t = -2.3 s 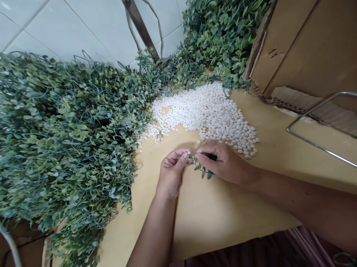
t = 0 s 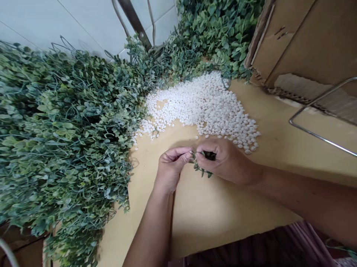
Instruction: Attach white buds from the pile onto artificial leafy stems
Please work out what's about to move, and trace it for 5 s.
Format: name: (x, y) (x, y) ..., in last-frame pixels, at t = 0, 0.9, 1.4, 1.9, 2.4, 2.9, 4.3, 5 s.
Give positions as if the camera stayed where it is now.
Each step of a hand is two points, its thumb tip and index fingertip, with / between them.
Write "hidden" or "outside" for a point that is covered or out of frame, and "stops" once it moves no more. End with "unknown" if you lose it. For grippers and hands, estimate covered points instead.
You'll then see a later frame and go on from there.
green artificial leafy stem: (201, 165) (201, 155) (200, 174) (209, 168) (210, 164) (206, 165) (206, 162) (206, 162)
left hand: (194, 155)/(191, 150) (198, 151)/(193, 152) (197, 152)/(194, 149) (201, 144)/(197, 140) (195, 139)/(199, 139) (199, 151)/(195, 144) (201, 149)/(195, 147) (202, 149)/(196, 146)
right hand: (198, 154)/(203, 163) (201, 143)/(204, 156) (191, 156)/(189, 155) (204, 148)/(203, 156) (205, 143)/(206, 151) (202, 146)/(201, 152) (204, 143)/(203, 150) (204, 143)/(203, 148)

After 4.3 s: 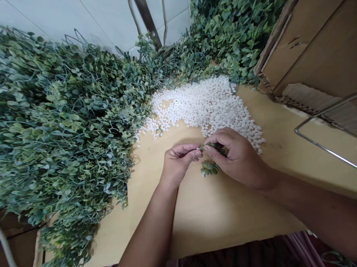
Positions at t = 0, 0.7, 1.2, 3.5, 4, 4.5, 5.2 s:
green artificial leafy stem: hidden hidden hidden hidden (129, 121) (207, 143) (203, 163)
left hand: (206, 151)/(199, 148) (206, 151)/(200, 148) (206, 150)/(200, 147) (203, 148)/(204, 156) (202, 149)/(207, 152) (183, 140)/(192, 137) (211, 153)/(206, 150)
right hand: (209, 146)/(207, 152) (209, 145)/(207, 150) (209, 145)/(207, 150) (144, 142)/(149, 144) (128, 111)/(138, 118) (206, 115)/(230, 105) (201, 145)/(199, 149)

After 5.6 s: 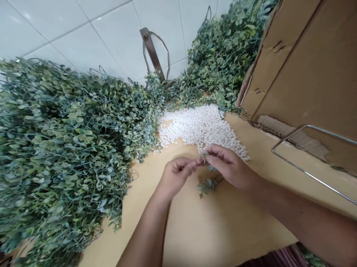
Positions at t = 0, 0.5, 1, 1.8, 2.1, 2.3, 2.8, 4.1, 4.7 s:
green artificial leafy stem: (208, 179) (206, 179) (207, 180) (205, 181) (206, 181) (206, 182) (206, 182) (199, 175) (205, 172)
small white bud: hidden (190, 145) (191, 165) (192, 166) (192, 166) (192, 166) (196, 167) (205, 164) (208, 158)
left hand: (200, 163)/(199, 167) (189, 146)/(189, 146) (195, 167)/(193, 163) (198, 168)/(193, 164) (199, 168)/(193, 165) (199, 168)/(194, 165) (202, 168)/(197, 168) (193, 169)/(192, 170) (193, 171)/(193, 169)
right hand: (204, 158)/(206, 162) (200, 163)/(204, 171) (198, 166)/(197, 172) (200, 168)/(200, 175) (200, 167)/(201, 174) (200, 168)/(201, 174) (200, 168)/(201, 175) (200, 173)/(194, 171) (203, 173)/(204, 169)

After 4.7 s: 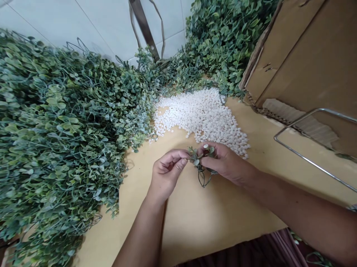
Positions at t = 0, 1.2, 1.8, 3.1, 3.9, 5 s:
small white bud: hidden (185, 136) hidden (189, 152) (189, 152) (190, 155)
left hand: (189, 160)/(189, 158) (187, 139)/(185, 136) (190, 152)/(189, 150) (195, 154)/(190, 150) (195, 154)/(190, 150) (196, 157)/(191, 155)
right hand: (200, 162)/(201, 159) (191, 156)/(196, 158) (194, 154)/(197, 157) (195, 152)/(199, 156) (195, 152)/(198, 157) (193, 156)/(195, 161)

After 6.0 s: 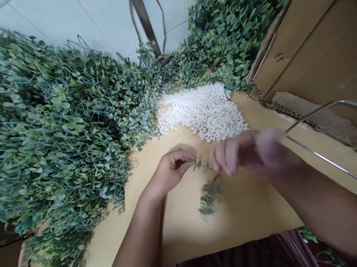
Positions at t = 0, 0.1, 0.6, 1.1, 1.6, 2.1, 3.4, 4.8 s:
green artificial leafy stem: (208, 188) (201, 175) (206, 172) (208, 177) (211, 177) (204, 170) stops
left hand: (195, 163)/(197, 161) (198, 162)/(203, 160) (198, 140)/(196, 137) unknown
right hand: (260, 138)/(232, 171) (204, 148)/(207, 152) (203, 154)/(200, 159) (204, 159)/(200, 161) (204, 158)/(199, 158) (201, 153)/(198, 152) (202, 153)/(201, 154) (203, 152)/(203, 153)

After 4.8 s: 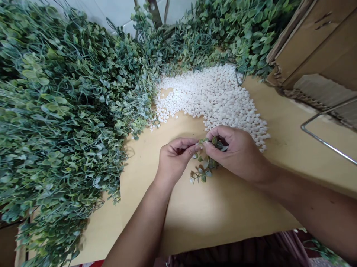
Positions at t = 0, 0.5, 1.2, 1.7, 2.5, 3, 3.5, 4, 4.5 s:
green artificial leafy stem: hidden hidden hidden hidden hidden hidden hidden (123, 96) (224, 170)
left hand: (205, 147)/(199, 143) (203, 147)/(200, 144) (200, 145)/(199, 142) (204, 144)/(202, 142) (204, 140)/(200, 140) (200, 143)/(206, 143) (196, 145)/(196, 137) (193, 138)/(196, 138) (202, 150)/(206, 142)
right hand: (207, 143)/(207, 145) (205, 145)/(204, 146) (202, 144)/(202, 148) (202, 144)/(200, 146) (198, 142)/(203, 144) unknown

